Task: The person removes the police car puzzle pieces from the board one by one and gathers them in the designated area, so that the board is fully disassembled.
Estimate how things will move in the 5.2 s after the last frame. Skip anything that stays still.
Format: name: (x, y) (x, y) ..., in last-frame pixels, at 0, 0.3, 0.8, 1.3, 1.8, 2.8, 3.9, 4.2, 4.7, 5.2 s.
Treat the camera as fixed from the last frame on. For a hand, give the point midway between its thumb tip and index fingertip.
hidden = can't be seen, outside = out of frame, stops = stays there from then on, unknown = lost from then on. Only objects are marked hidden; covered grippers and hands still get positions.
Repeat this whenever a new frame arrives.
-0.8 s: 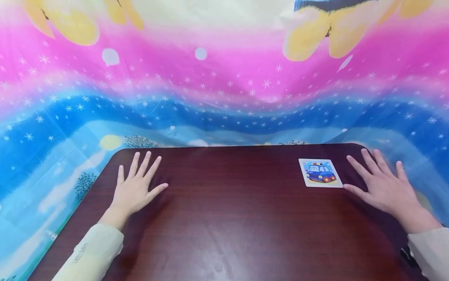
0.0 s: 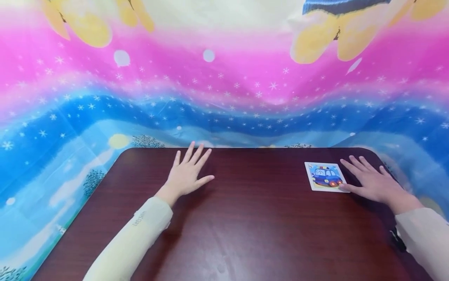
police car puzzle board: (327, 177) (327, 177) (326, 176) (324, 179) (315, 185) (290, 199) (263, 207) (254, 212) (240, 215) (234, 216)
right hand: (344, 172) (340, 173) (338, 177) (336, 180) (327, 186) (302, 201) (278, 211) (270, 214) (256, 218) (252, 216)

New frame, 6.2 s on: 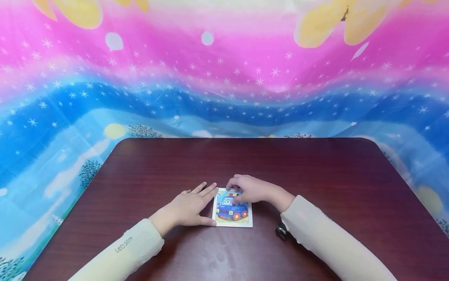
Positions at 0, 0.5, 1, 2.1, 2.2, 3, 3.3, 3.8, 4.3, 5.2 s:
light blue corner piece with sun: (222, 195) (222, 195) (222, 194) (222, 195) (221, 195) (223, 194) (230, 195) (246, 192) (261, 189) (264, 191)
right hand: (231, 198) (227, 198) (227, 198) (226, 194) (225, 193) (227, 191) (234, 191) (250, 189) (266, 185) (271, 183)

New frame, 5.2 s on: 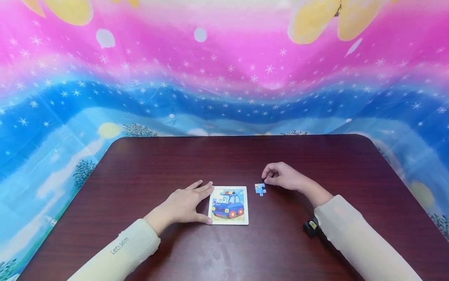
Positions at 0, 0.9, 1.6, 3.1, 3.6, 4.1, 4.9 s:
puzzle piece with siren lights: (229, 193) (229, 193) (227, 192) (227, 192) (231, 193) (241, 196) (260, 187)
right hand: (267, 181) (228, 195) (227, 198) (227, 192) (232, 192) (240, 196) (260, 185)

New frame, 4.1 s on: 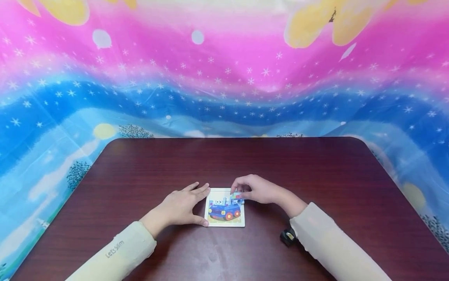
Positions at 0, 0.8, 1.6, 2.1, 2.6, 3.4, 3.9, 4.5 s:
puzzle piece with siren lights: (237, 197) (257, 188) (270, 189) (273, 190) stops
right hand: (236, 197) (257, 186) (272, 187) (274, 185) (257, 187) (232, 201) stops

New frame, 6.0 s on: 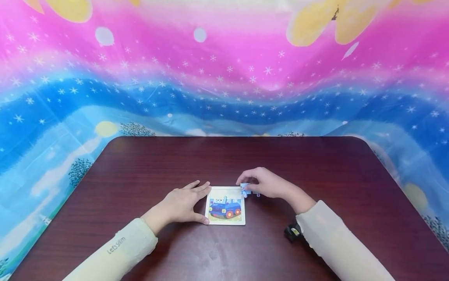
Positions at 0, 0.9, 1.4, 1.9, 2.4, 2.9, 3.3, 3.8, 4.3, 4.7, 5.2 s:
light blue sky corner piece: (246, 189) (273, 184) (286, 186) (291, 189) stops
right hand: (243, 188) (271, 181) (285, 183) (289, 187) (291, 185) (279, 185) (254, 186) (231, 193) (221, 201) stops

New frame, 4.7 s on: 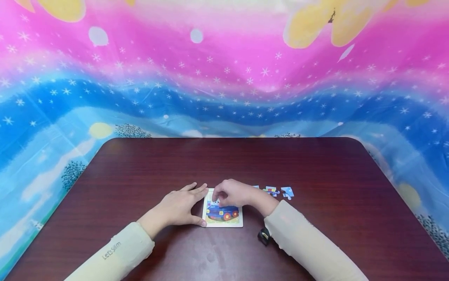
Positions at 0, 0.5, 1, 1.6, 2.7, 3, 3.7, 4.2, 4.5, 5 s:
dark blue car hood puzzle piece: (212, 206) (212, 205) (213, 204) (212, 205) (223, 201) (233, 198) (251, 195) (257, 202) (257, 204) (257, 206)
right hand: (218, 205) (219, 205) (218, 204) (217, 204) (229, 200) (237, 194) (256, 193) (261, 199) (262, 202) (262, 197)

